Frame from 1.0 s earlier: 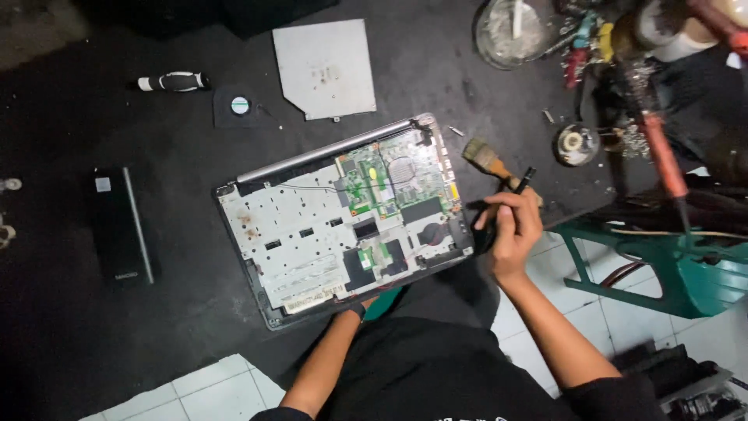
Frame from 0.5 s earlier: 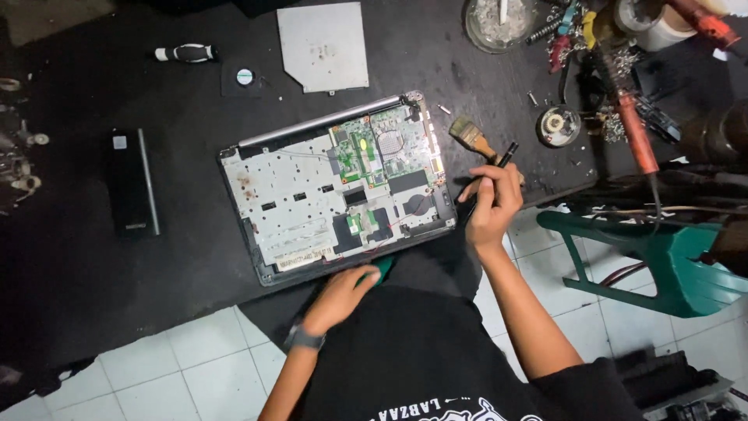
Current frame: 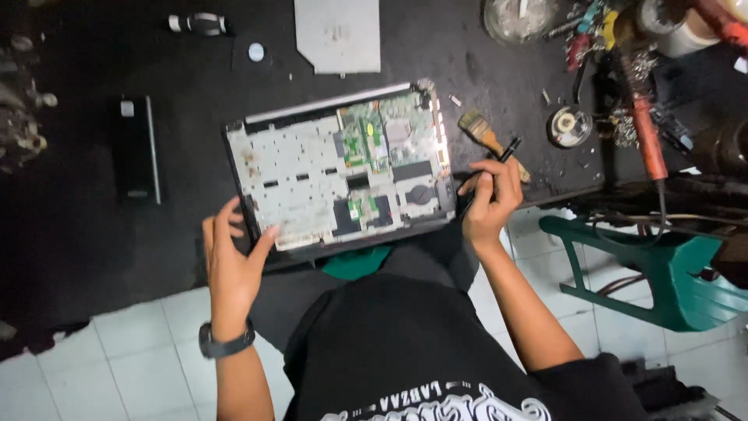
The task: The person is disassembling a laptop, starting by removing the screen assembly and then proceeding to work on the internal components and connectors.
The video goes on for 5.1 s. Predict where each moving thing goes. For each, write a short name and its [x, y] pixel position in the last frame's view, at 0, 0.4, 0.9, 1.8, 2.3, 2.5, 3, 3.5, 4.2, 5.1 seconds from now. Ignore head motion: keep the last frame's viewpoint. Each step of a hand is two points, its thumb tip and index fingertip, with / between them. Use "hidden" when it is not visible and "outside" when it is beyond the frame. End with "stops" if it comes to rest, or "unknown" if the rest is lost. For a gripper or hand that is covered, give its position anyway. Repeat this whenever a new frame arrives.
black screwdriver: [499, 163] [498, 157] [503, 162] [508, 159] [390, 227] [390, 224] [381, 227] [376, 232] [409, 227] [532, 176]
black laptop speaker bar with red wire: [348, 246] [352, 241] [352, 240] [351, 242] [347, 245] [341, 245] [339, 246] [328, 247] [332, 247] [370, 239]
left hand: [273, 229]/[236, 204] [253, 201]/[240, 202] [247, 203]/[235, 204] [247, 213]/[252, 202] [254, 233]/[260, 220] [245, 230]/[251, 217] [242, 230]/[238, 211] [211, 233]/[204, 213] [200, 238]/[196, 216] [229, 221]/[239, 215]
right hand: [495, 172]/[472, 172] [491, 167]/[468, 163] [495, 168]/[474, 163] [501, 170]/[480, 159] [379, 235]/[382, 237] [380, 232]/[386, 235] [372, 241]/[374, 237] [369, 246]/[366, 242] [386, 238]/[378, 225] [476, 180]/[490, 174]

